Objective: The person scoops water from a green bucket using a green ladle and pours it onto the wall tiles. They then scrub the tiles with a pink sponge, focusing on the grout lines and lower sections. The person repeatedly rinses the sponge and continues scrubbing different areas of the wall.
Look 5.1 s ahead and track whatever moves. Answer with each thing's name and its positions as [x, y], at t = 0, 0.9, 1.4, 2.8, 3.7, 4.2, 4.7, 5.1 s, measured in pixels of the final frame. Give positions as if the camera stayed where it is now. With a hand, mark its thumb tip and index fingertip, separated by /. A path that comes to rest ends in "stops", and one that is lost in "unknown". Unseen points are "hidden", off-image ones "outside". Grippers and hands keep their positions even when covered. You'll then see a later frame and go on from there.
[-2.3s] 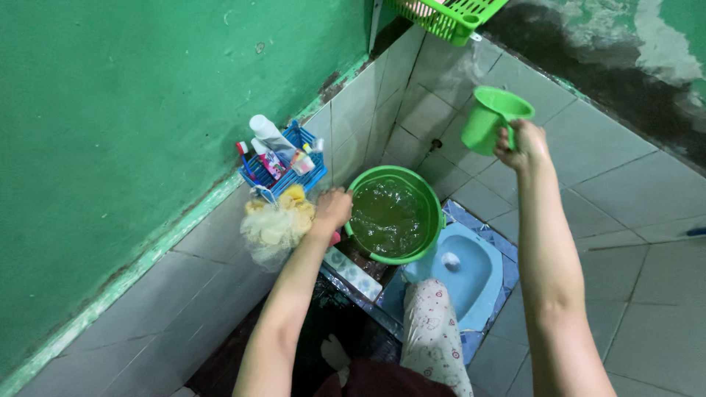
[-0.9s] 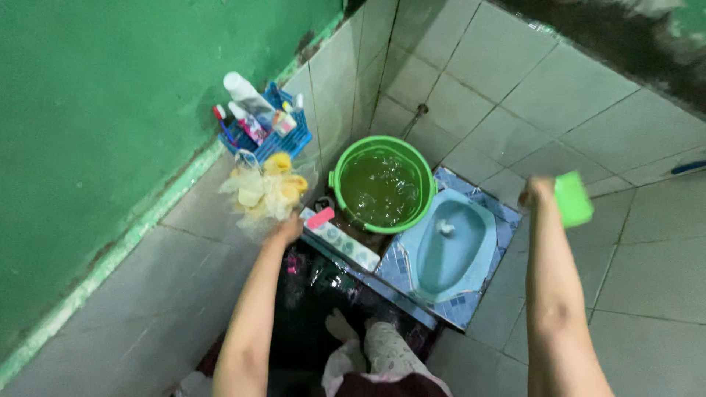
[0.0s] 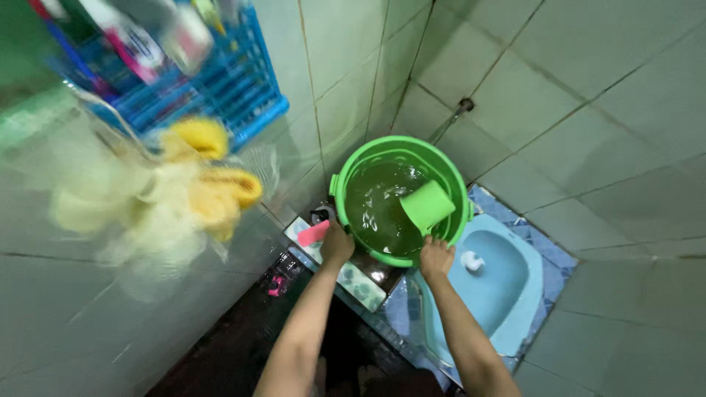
green plastic ladle: [427, 207] [391, 231] [390, 248] [401, 210] [340, 305] outside [485, 339] [521, 354]
large green bucket: [402, 202] [393, 210] [407, 211] [395, 223] [413, 227] stops
left hand: [351, 234]/[334, 220] [344, 199]/[336, 185] [366, 166]/[366, 157] [356, 226]/[338, 212] [328, 191]/[334, 196] [406, 284]/[410, 267] [420, 280]/[414, 269] [391, 256]/[385, 241]
right hand: [429, 245]/[429, 235] [403, 245]/[411, 243] [386, 243]/[390, 247] [431, 181]/[426, 185] [379, 252]/[376, 262] [432, 393]/outside [480, 334]/[481, 345] [510, 351]/[517, 361]

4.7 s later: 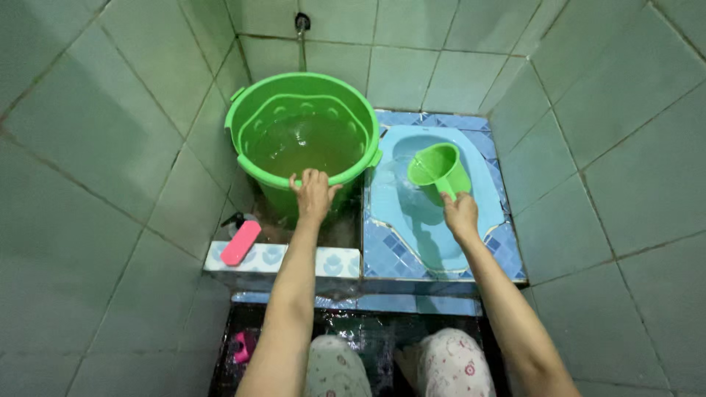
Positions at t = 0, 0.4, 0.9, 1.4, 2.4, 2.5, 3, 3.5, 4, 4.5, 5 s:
green plastic ladle: [439, 173] [486, 158] [479, 143] [309, 103] [192, 243] [204, 265] [249, 272] [251, 288] stops
pink scrub brush: [240, 243] [240, 243] [240, 243] [240, 243] [234, 242] [245, 251] [229, 291] [214, 302] [247, 315] [270, 331] [269, 328]
left hand: [340, 186]/[326, 178] [289, 182]/[271, 171] [282, 191]/[251, 187] [279, 237]/[246, 231] [219, 230]/[234, 232] [216, 227]/[237, 230] [204, 282]/[226, 286] [192, 292]/[208, 290] [223, 317]/[222, 322] [244, 343]/[244, 333] [253, 341]/[245, 322]
right hand: [442, 193]/[452, 205] [481, 183]/[495, 188] [469, 182]/[472, 188] [334, 133]/[335, 132] [269, 222]/[285, 214] [273, 245]/[291, 242] [304, 267]/[322, 260] [226, 251]/[222, 256] [233, 320]/[234, 317] [258, 335]/[256, 320] [267, 335]/[259, 319]

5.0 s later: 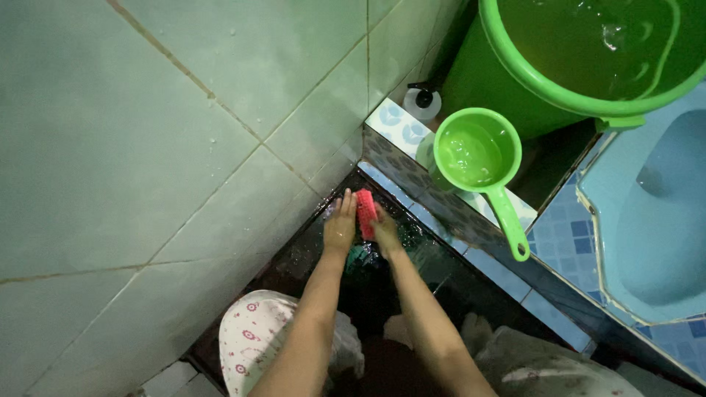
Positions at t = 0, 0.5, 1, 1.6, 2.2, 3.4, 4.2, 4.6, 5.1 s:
pink scrub brush: [366, 214] [378, 221] outside hidden outside hidden hidden outside outside
left hand: [348, 216]/[352, 194] [346, 217]/[349, 185] outside unknown
right hand: [368, 221]/[367, 199] [382, 223]/[375, 210] [89, 68]/outside unknown

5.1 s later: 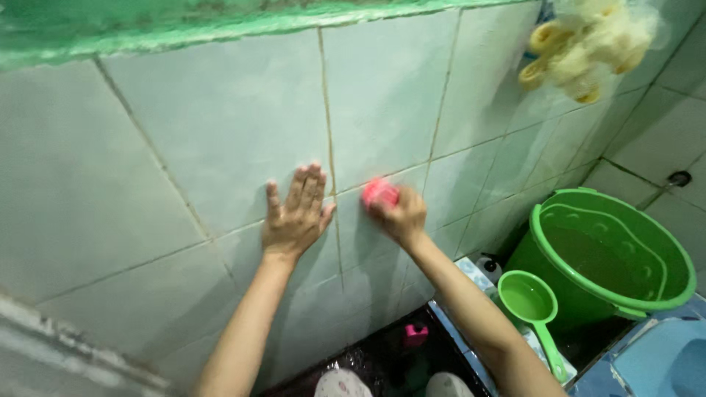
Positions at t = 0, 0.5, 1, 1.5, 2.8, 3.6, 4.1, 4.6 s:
pink scrub brush: [379, 195] [276, 207] [167, 157] hidden [13, 328] outside [18, 276] [37, 363]
left hand: [332, 203]/[322, 170] [228, 249]/[195, 226] [159, 295]/[116, 280] [92, 325]/[34, 320] outside [77, 325]/[34, 310] [60, 380]/[10, 378] outside
right hand: [373, 192]/[376, 194] [275, 218]/[260, 222] [180, 182]/[208, 156] [79, 156]/[38, 142] [48, 313]/outside [41, 163]/outside [42, 271]/outside [59, 348]/[4, 373]

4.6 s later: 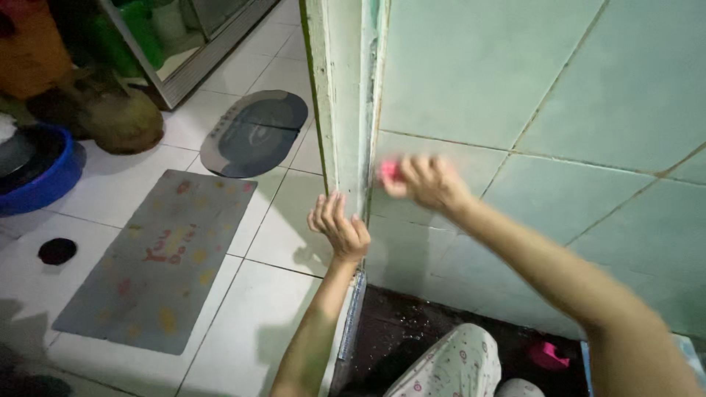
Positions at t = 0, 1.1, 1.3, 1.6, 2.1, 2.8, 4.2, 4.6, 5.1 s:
pink scrub brush: [390, 172] [500, 195] [563, 82] [534, 186] [643, 132] outside outside [682, 211] [643, 263]
left hand: [354, 209]/[341, 189] [447, 175]/[442, 149] [475, 173]/[479, 146] [492, 162]/[491, 134] [507, 162]/[507, 134] [555, 171]/[557, 137] [651, 211]/[689, 185] [634, 214]/[662, 185] [597, 205]/[621, 179]
right hand: [400, 171]/[380, 165] [496, 180]/[468, 180] [554, 95]/[556, 80] [532, 168]/[553, 161] unknown

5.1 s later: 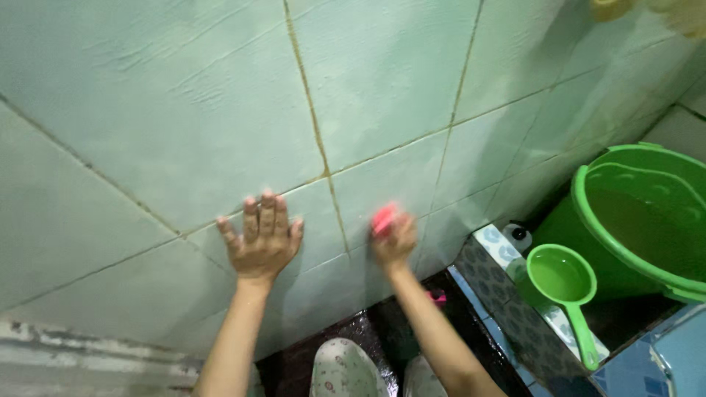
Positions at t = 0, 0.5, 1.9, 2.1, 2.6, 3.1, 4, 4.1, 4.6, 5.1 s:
pink scrub brush: [385, 221] [321, 190] [129, 360] [15, 263] outside outside outside outside outside outside
left hand: [297, 218]/[279, 197] [251, 257]/[231, 237] outside outside outside outside outside outside outside outside
right hand: [379, 214]/[404, 207] [307, 206]/[323, 191] [140, 353]/[90, 384] [63, 289]/outside [11, 327]/outside [73, 396]/outside outside outside outside outside

